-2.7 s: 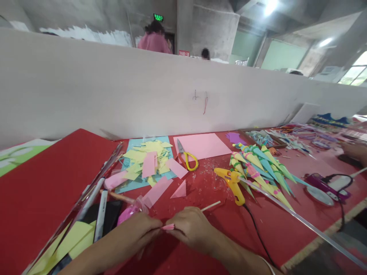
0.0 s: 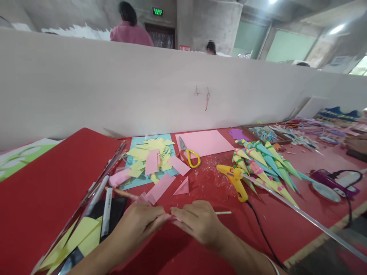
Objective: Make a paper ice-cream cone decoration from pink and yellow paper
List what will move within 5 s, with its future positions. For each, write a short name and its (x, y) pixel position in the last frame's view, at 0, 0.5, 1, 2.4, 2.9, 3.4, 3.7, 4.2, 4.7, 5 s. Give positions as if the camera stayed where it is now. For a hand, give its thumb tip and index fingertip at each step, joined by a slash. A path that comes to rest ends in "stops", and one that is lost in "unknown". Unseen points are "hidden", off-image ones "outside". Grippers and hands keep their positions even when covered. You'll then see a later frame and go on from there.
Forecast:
thin wooden stick: (201, 215) (200, 214) (201, 214) (198, 209) (209, 194) (196, 194) (200, 188) (193, 200) (196, 199) (196, 201)
pink paper triangle: (183, 188) (183, 188) (183, 188) (183, 188) (183, 188) (175, 200) (173, 191) (180, 194) (182, 195) (183, 192)
left hand: (171, 213)/(155, 231) (169, 213)/(161, 226) (168, 216)/(151, 233) (159, 216)/(157, 226) (157, 196)/(154, 195) (179, 204)/(179, 196) (175, 193)/(170, 205) (174, 205)/(175, 211) unknown
right hand: (173, 221)/(171, 212) (170, 219)/(175, 218) (170, 220)/(173, 218) (172, 219)/(172, 214) (189, 190)/(185, 181) (184, 193)/(179, 196) (186, 192)/(184, 174) (181, 201)/(176, 182) (180, 203)/(177, 203) (181, 200)/(174, 199)

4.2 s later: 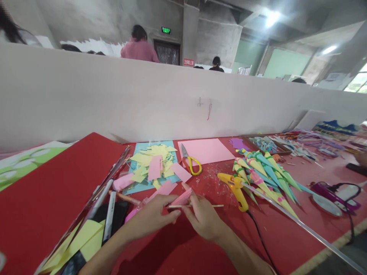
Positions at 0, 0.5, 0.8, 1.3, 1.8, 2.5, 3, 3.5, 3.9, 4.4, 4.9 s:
thin wooden stick: (195, 206) (197, 206) (198, 207) (199, 206) (198, 208) (197, 208) (196, 208) (198, 209) (201, 211) stops
pink paper triangle: (182, 199) (184, 200) (186, 197) (185, 198) (185, 203) (187, 201) (187, 204) stops
right hand: (184, 206)/(179, 188) (182, 208)/(179, 208) (183, 205)/(177, 204) (183, 205)/(179, 207) (182, 207)/(183, 222) (184, 205)/(173, 202) (182, 208)/(173, 214) (182, 208)/(174, 217) (183, 209)/(176, 215) (185, 204)/(181, 213) (183, 209)/(179, 212)

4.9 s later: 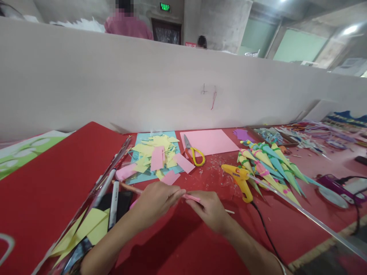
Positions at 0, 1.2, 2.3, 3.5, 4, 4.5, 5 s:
thin wooden stick: (207, 203) (206, 204) (214, 202) (199, 209) (206, 198) (206, 194) (206, 194)
pink paper triangle: (191, 198) (184, 195) (184, 194) (170, 209) (172, 207) (172, 209) (180, 203)
left hand: (184, 190)/(170, 208) (186, 193)/(174, 205) (184, 186)/(171, 207) (161, 208)/(154, 225) (159, 208)/(147, 221) (166, 202)/(157, 217) (170, 208)/(173, 213)
right hand: (187, 200)/(182, 203) (188, 198)/(189, 209) (188, 198)/(191, 198) (176, 218)/(176, 210) (185, 200)/(182, 187) (177, 213)/(175, 203) (186, 207)/(179, 200)

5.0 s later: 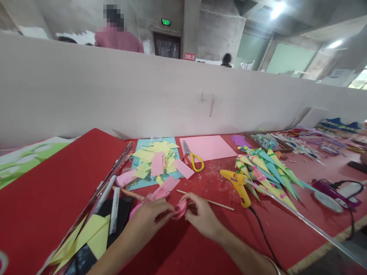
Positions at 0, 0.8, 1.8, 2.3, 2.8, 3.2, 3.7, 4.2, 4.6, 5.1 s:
curled pink paper piece: (160, 193) (160, 194) (173, 206) (178, 215) (179, 213) (175, 209) (179, 211) (174, 211) (177, 211) (178, 212)
pink paper triangle: (181, 208) (185, 203) (187, 202) (193, 199) (196, 194) stops
left hand: (171, 213)/(174, 218) (160, 199)/(162, 197) (162, 205)/(168, 207) (170, 218)/(175, 220) (171, 222)/(174, 217) (170, 217)/(173, 219) (166, 220)/(174, 220) (170, 219)/(173, 220) stops
right hand: (187, 212)/(180, 205) (194, 200)/(191, 204) (196, 199)/(191, 200) (192, 205)/(191, 202) (182, 226)/(179, 214) (179, 224)/(177, 209) (179, 224)/(177, 210) (177, 225)/(176, 212) (179, 223)/(177, 212) (182, 221)/(178, 213)

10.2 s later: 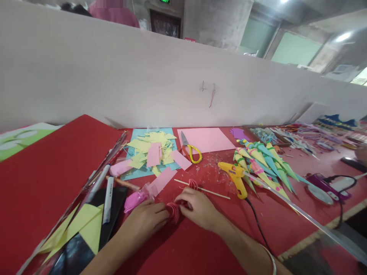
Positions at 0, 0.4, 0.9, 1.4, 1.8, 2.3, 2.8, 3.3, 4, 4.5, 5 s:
curled pink paper piece: (173, 212) (173, 209) (172, 209) (172, 208) (172, 206) (177, 204) (178, 201) (177, 202) (174, 206) (173, 211) (176, 207)
left hand: (165, 212)/(166, 222) (166, 213)/(166, 219) (165, 212)/(167, 218) (163, 208)/(167, 213) (158, 204)/(166, 205) (168, 213)/(171, 212) (168, 208)/(173, 203) (169, 211)/(173, 211) (173, 216)/(164, 223) (173, 223)/(160, 230) (167, 215)/(170, 219)
right hand: (180, 206)/(173, 205) (175, 221)/(170, 206) (181, 211)/(174, 210) (183, 210)/(179, 208) (180, 211)/(187, 213) (184, 208)/(189, 212) (183, 208)/(186, 215) (182, 208)/(187, 216) (175, 214)/(185, 216) (176, 218)/(170, 210) (184, 209)/(175, 201)

